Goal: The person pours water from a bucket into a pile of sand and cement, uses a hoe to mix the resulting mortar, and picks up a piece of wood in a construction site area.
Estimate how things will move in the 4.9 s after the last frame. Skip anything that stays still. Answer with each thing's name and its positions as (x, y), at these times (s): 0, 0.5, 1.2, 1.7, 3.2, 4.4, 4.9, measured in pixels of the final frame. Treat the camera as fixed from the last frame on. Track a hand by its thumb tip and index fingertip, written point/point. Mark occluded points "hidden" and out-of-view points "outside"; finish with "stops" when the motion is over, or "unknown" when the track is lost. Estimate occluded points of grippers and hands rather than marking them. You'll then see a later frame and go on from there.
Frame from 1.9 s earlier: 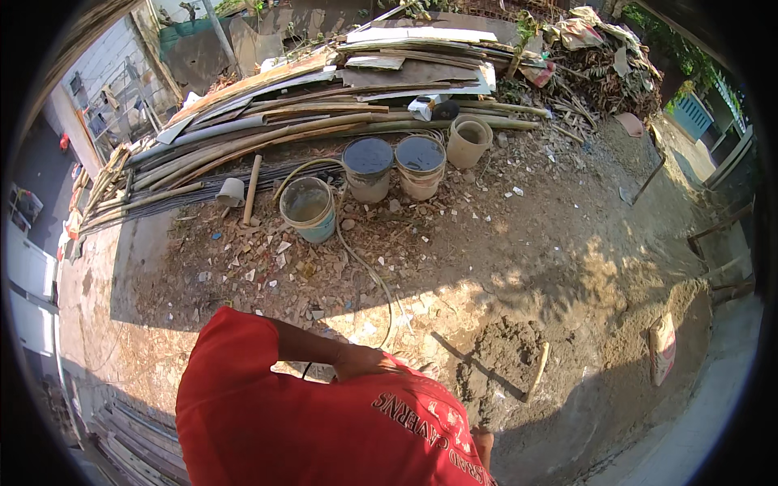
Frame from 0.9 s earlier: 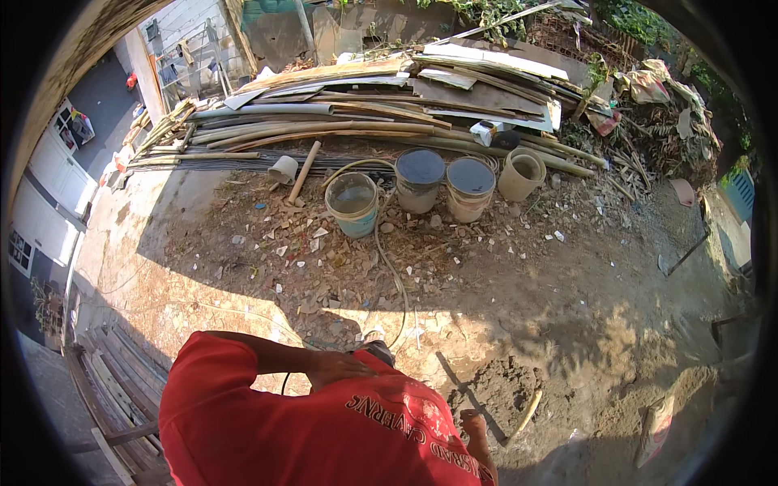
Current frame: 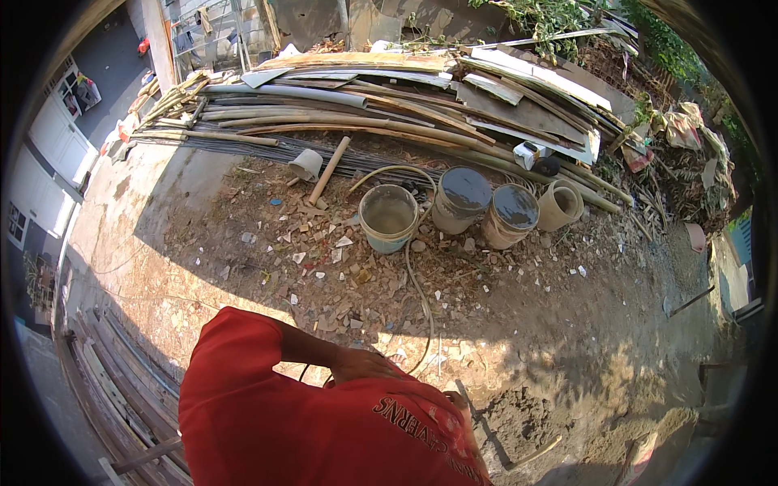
hoe with a pale wooden handle: (532, 456) (532, 456) (532, 456) (538, 466) outside outside outside
left hand: (355, 400)/(397, 380) (369, 393)/(404, 388) (543, 423)/(551, 416) (545, 442)/(551, 433) outside outside outside
right hand: (442, 399)/(446, 395) (471, 433)/(473, 433) outside (448, 484)/(439, 483) outside outside outside

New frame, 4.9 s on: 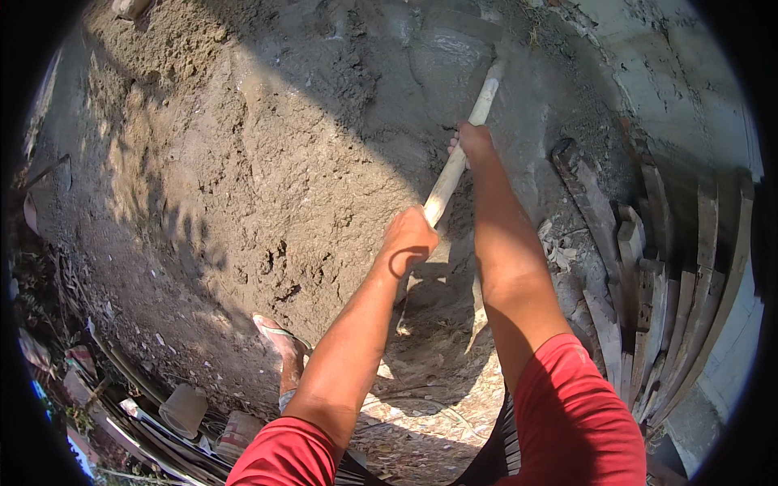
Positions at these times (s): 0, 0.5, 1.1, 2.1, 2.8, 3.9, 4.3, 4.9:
hoe with a pale wooden handle: (479, 114) (411, 301) (544, 102) (424, 329) (529, 203) (511, 245) (381, 361) (367, 123)
left hand: (425, 228)/(420, 223) (323, 439)/(315, 430) (476, 200)/(467, 190) (305, 453)/(295, 449) (423, 291)/(422, 280) (406, 291)/(410, 281) (234, 413)/(232, 399) (388, 428)/(382, 415)
right hand: (459, 119)/(457, 129) (366, 339)/(372, 335) (518, 108)/(516, 112) (358, 364)/(369, 362) (489, 203)/(481, 208) (487, 242)/(482, 245) (353, 318)/(349, 324) (349, 189)/(373, 181)

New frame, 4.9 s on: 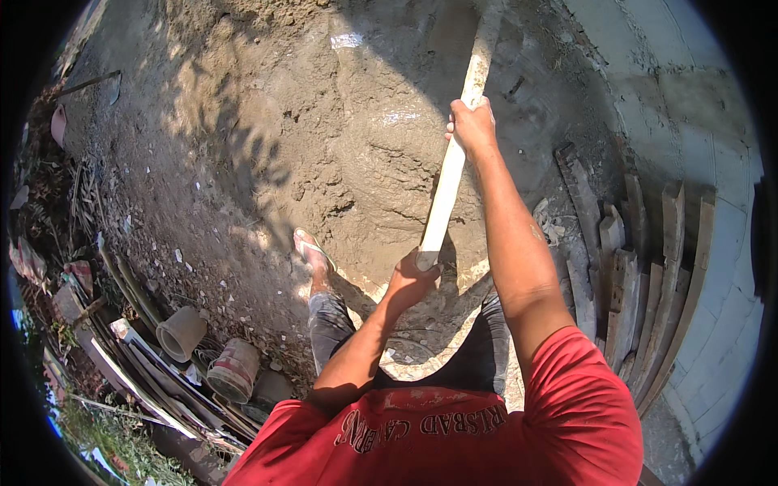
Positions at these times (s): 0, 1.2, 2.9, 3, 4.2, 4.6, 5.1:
hoe with a pale wooden handle: (472, 91) (405, 218) (332, 53) (329, 49) (306, 86) (359, 138) (378, 173)
left hand: (435, 279)/(428, 274) (357, 339)/(351, 336) (342, 140)/(334, 139) (339, 125)/(331, 125) (329, 161)/(324, 159) (407, 247)/(399, 245) (453, 305)/(447, 307)
right hand: (450, 119)/(458, 121) (389, 224)/(390, 231) (326, 71)/(331, 75) (324, 62)/(328, 67) (304, 96)/(308, 100) (362, 166)/(367, 168) (383, 224)/(394, 212)

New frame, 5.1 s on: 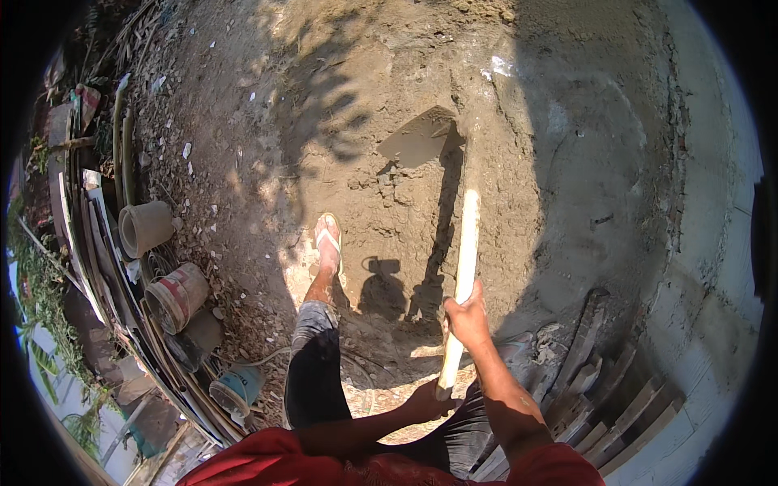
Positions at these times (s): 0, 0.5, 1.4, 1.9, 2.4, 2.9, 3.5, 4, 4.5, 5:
hoe with a pale wooden handle: (468, 237) (401, 113) (471, 249) (335, 87) (330, 131) (467, 280) (367, 181) (429, 295) (267, 174) (318, 244)
left hand: (462, 402)/(452, 398) (437, 273)/(430, 269) (493, 432)/(495, 421) (390, 194)/(384, 201) (402, 252)/(401, 254) (475, 468)/(472, 462) (403, 311)/(401, 320) (474, 460)/(474, 455) (333, 261)/(337, 264) (400, 357)/(399, 362)
right hand: (448, 300)/(462, 290) (398, 148)/(416, 145) (456, 319)/(472, 295) (335, 89)/(354, 80) (348, 147)/(358, 130) (446, 364)/(461, 340) (369, 197)/(375, 199) (417, 363)/(431, 345) (276, 178)/(293, 167) (331, 269)/(346, 244)

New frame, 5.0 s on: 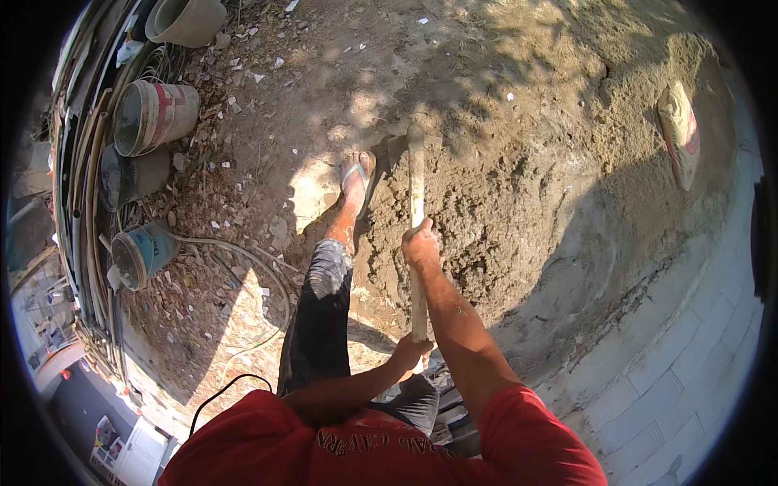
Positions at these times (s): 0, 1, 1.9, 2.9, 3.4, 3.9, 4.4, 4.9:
hoe with a pale wooden handle: (417, 209) (473, 197) (390, 173) (497, 183) (463, 306) (541, 240) (483, 359) (574, 267)
left hand: (434, 344)/(427, 346) (433, 319)/(427, 308) (415, 297)/(411, 303) (448, 280)/(439, 278) (400, 434)/(392, 427) (489, 300)/(482, 292) (419, 447)/(420, 430) (528, 282)/(528, 270)
right hand: (408, 236)/(430, 224) (457, 207)/(473, 208) (383, 195)/(399, 184) (484, 184)/(478, 193) (450, 345)/(457, 339) (531, 232)/(521, 234) (469, 392)/(475, 389) (566, 255)/(559, 255)

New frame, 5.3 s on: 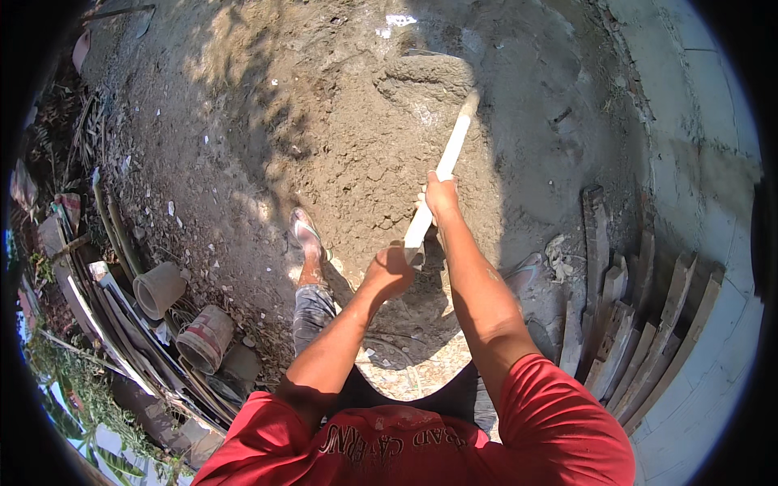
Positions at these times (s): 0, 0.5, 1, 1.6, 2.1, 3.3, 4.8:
hoe with a pale wooden handle: (449, 158) (455, 240) (551, 104) (466, 206) (514, 146) (428, 297) (447, 281)
left hand: (407, 269)/(405, 257) (364, 382)/(352, 376) (513, 167)/(509, 164) (375, 340)/(367, 324) (447, 263)/(437, 250) (319, 421)/(304, 408) (306, 403)/(297, 387)
right hand: (429, 175)/(431, 179) (412, 282)/(415, 283) (531, 114)/(535, 118) (421, 241)/(433, 239) (484, 173)/(485, 177) (396, 309)/(398, 315) (422, 280)/(420, 286)

